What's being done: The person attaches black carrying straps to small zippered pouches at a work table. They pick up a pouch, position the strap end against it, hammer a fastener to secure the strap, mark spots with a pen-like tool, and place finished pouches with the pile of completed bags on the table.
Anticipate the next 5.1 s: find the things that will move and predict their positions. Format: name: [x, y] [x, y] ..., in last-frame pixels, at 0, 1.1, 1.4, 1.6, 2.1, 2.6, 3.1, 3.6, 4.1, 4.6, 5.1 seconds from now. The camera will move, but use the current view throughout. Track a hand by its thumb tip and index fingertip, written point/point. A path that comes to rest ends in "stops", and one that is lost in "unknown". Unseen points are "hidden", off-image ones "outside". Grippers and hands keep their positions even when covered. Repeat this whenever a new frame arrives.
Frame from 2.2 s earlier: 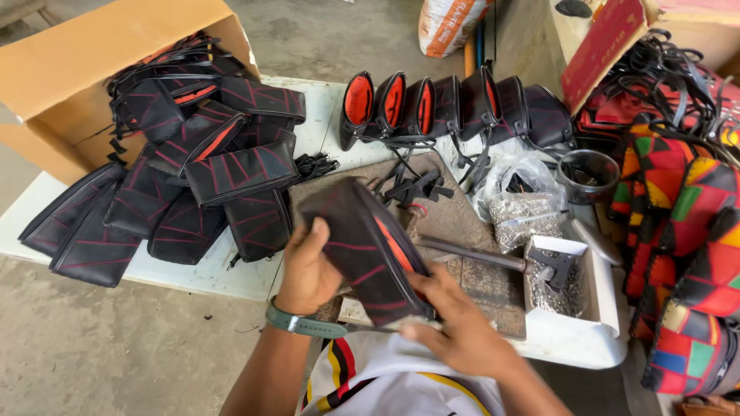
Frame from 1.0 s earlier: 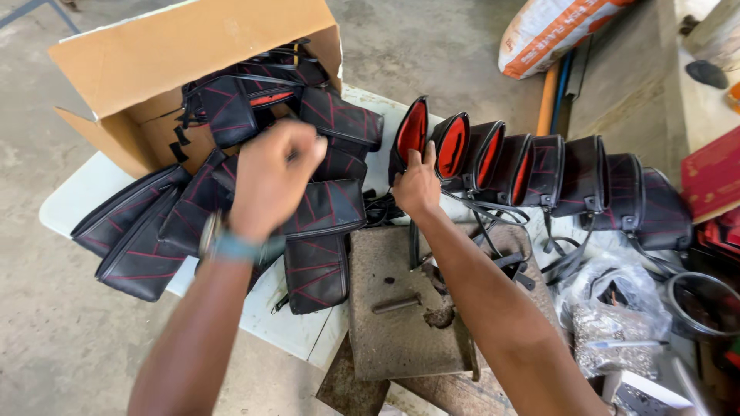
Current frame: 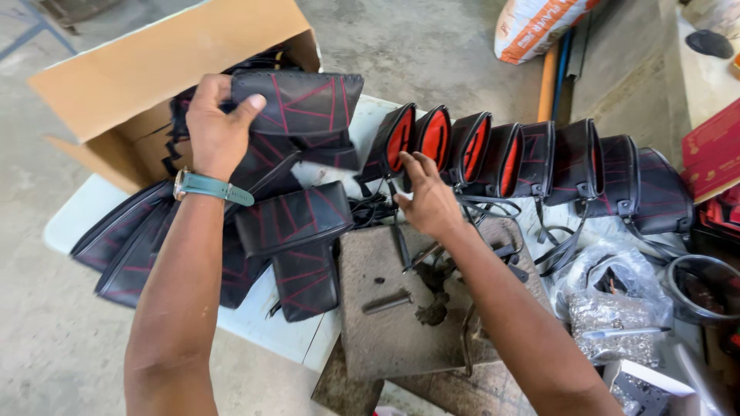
black pouch with red stitching: [295, 103] [452, 377] [441, 391] [417, 334] [394, 323] [374, 313] [435, 305] [434, 313] [437, 317] [460, 314] [441, 309]
small black leather tab: hidden hidden hidden hidden hidden outside [669, 394] outside [590, 413] [517, 401] [477, 374]
left hand: [277, 73]/[246, 56] outside/[446, 372] outside [440, 383]/[440, 348] [405, 360]/[423, 317] [392, 350]/[386, 324] [426, 348]/[434, 348] [428, 364]/[438, 354] [438, 375]/[450, 363] [444, 340]/[462, 343] [448, 339]/[471, 344]
right hand: [398, 199]/[405, 150] outside outside outside [664, 409]/[660, 398] [647, 408]/[659, 399] [681, 400]/[700, 377] outside/[657, 401] outside/[660, 405] [547, 400]/[542, 379] [495, 366]/[483, 350]

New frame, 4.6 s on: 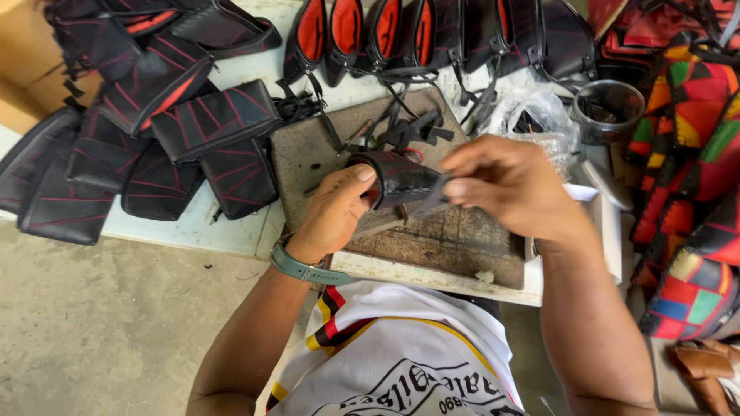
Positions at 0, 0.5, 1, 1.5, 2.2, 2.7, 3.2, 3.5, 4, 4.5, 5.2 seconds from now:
black pouch with red stitching: [395, 179] [374, 177] [375, 176] [375, 170] [399, 175] [399, 174] [399, 174] [391, 169] [394, 155] [400, 163] [427, 167]
small black leather tab: [430, 199] [395, 189] [395, 190] [395, 193] [379, 181] [385, 188] [416, 189] [424, 194] [433, 192] [434, 191] [426, 187]
clear ballpoint pen: [546, 162] [546, 162] [546, 162] [546, 162] [546, 162] [588, 100] [519, 200] [506, 227] [524, 248] [520, 257] [605, 247]
left hand: [364, 171]/[383, 174] [365, 166]/[390, 173] [362, 168]/[390, 173] [397, 193]/[396, 187] [386, 181]/[388, 169] [389, 182]/[392, 174] [414, 191]/[412, 189] [422, 197]/[422, 193] [429, 194]/[419, 198] [433, 197]/[420, 201] [429, 178]/[422, 173]
right hand: [454, 189]/[447, 173] [408, 177]/[397, 167] [404, 178]/[398, 167] [407, 176]/[399, 166] [579, 165]/[583, 156] [569, 116]/[578, 107] [447, 192]/[460, 185] [440, 199]/[449, 196] [449, 201]/[460, 202] [447, 205]/[459, 204] [483, 209]/[503, 206]

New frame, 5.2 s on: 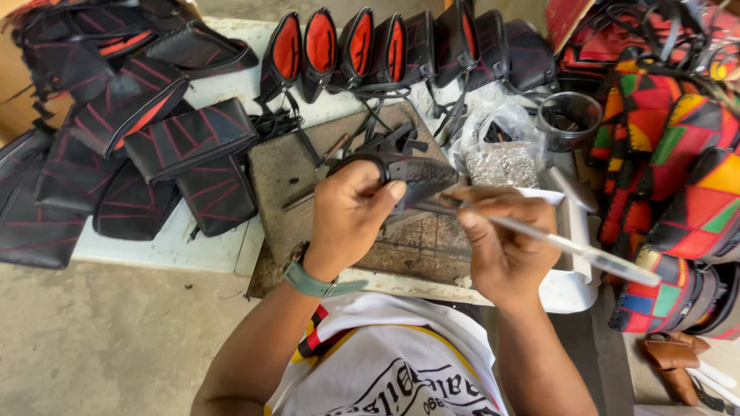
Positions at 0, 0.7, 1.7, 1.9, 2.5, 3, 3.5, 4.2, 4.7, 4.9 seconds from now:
black pouch with red stitching: [399, 177] [399, 178] [382, 179] [377, 182] [389, 190] [389, 189] [390, 193] [373, 185] [359, 182] [372, 191]
small black leather tab: [399, 196] [410, 193] [424, 198] [419, 196] [425, 204] hidden hidden hidden hidden hidden
clear ballpoint pen: [561, 244] [480, 266] [522, 239] [504, 238] [509, 239] [525, 197] [591, 142] [538, 176] [511, 193] [511, 193]
left hand: [401, 188]/[395, 183] [411, 184]/[398, 189] [416, 203]/[408, 203] [415, 205]/[406, 209] [415, 213]/[409, 215] [409, 218]/[402, 216] [394, 205]/[388, 202] [361, 189]/[362, 190] [363, 195]/[366, 190] [361, 185]/[357, 193]
right hand: [452, 215]/[470, 211] [418, 222]/[434, 221] [441, 208]/[460, 206] [435, 209]/[448, 209] [435, 214]/[451, 212] [452, 220]/[463, 203] [555, 197]/[561, 193] [485, 207]/[496, 168] [408, 196]/[410, 172] [408, 193]/[408, 179]

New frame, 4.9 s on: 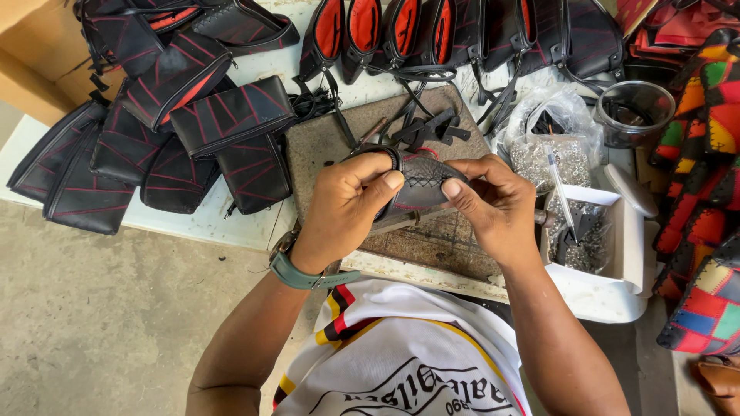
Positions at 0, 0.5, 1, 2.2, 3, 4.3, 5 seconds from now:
black pouch with red stitching: [410, 183] [416, 251] [439, 272] [322, 316] [320, 296] [321, 303] [319, 303]
thin metal hole punch: [372, 131] [372, 131] [372, 131] [361, 153] [320, 197] [306, 235] [317, 249]
left hand: [400, 176]/[395, 184] [397, 219]/[410, 217] [337, 245]/[331, 212] [348, 166]/[339, 168] [323, 213]/[314, 206] [325, 251]/[315, 245] [329, 270]/[320, 259]
right hand: [449, 187]/[450, 172] [458, 312]/[449, 270] [468, 310]/[496, 277] [334, 356]/[334, 326] [343, 334]/[337, 304] [342, 334]/[341, 302] [336, 334]/[339, 304]

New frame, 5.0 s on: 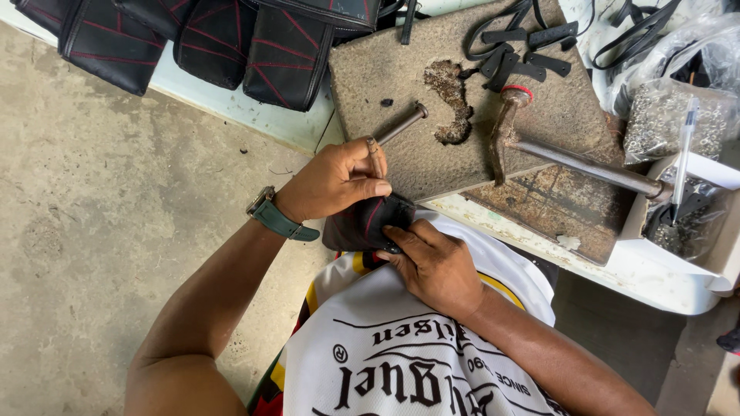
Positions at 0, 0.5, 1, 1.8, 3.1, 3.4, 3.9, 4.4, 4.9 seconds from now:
black pouch with red stitching: [368, 224] [384, 229] [386, 224] [382, 221] [375, 227] [378, 225] [370, 210] [374, 220] [378, 209]
thin metal hole punch: [376, 164] [381, 191] [382, 202] [381, 200] [355, 173] [354, 172] [342, 135] [370, 111] [373, 120]
metal hammer with red-rimmed head: [571, 162] [571, 162] outside [599, 168] [542, 153] stops
left hand: [389, 191]/[379, 177] [390, 205]/[382, 195] [390, 211]/[384, 200] [383, 206]/[385, 195] [380, 185]/[362, 179] [380, 177]/[365, 172] [354, 134]/[354, 137] [385, 121]/[373, 122] [389, 131]/[381, 133]
right hand: [381, 260]/[390, 230] [524, 167]/[548, 136] [636, 163]/[638, 155] [589, 183]/[601, 145] [379, 260]/[385, 233] [366, 268]/[384, 233] [369, 255]/[354, 237] [392, 258]/[385, 234] [377, 241]/[375, 215]

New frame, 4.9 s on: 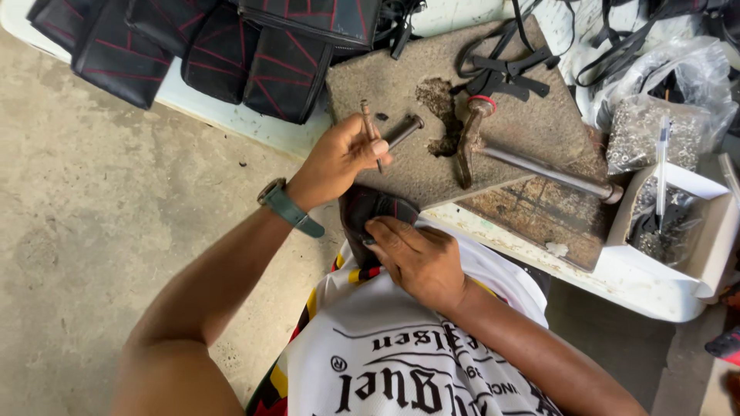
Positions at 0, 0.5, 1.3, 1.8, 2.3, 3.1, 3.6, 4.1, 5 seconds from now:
black pouch with red stitching: [376, 220] [369, 229] [374, 219] [372, 223] [379, 225] [375, 222] [375, 224] [378, 215] [397, 253]
thin metal hole punch: [371, 134] [374, 158] [356, 168] [367, 179] [376, 198] [366, 195] [362, 185] [357, 173] [444, 57]
metal hammer with red-rimmed head: [532, 168] [532, 168] [532, 168] [532, 168] [544, 112] [514, 133] [522, 156] [546, 164] [546, 164]
left hand: [387, 145]/[379, 147] [383, 153]/[375, 150] [374, 190]/[365, 180] [378, 199]/[370, 191] [383, 215]/[379, 204] [378, 210]/[375, 204] [376, 203]/[370, 196] [373, 195]/[362, 186] [460, 79]/[431, 53]
right hand: [375, 250]/[373, 225] [391, 270]/[374, 247] [383, 254]/[362, 227] [404, 235]/[402, 219] [552, 137]/[564, 126] [533, 152]/[538, 124] [533, 173]/[530, 135] [365, 266]/[347, 254] [415, 301]/[430, 281]

